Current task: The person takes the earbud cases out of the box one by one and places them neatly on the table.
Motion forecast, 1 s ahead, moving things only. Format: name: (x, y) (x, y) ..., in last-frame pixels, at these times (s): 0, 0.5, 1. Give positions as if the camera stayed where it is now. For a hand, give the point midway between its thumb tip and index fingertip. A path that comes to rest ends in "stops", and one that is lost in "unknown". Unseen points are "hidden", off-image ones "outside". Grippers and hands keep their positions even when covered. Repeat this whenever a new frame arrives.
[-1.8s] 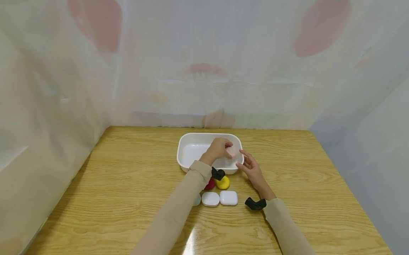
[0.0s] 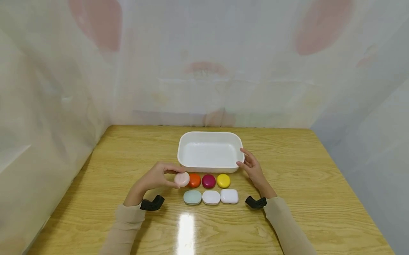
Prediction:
round pink earbud case: (182, 179) (178, 185) (176, 188)
left hand: (181, 181) (176, 187) (176, 191)

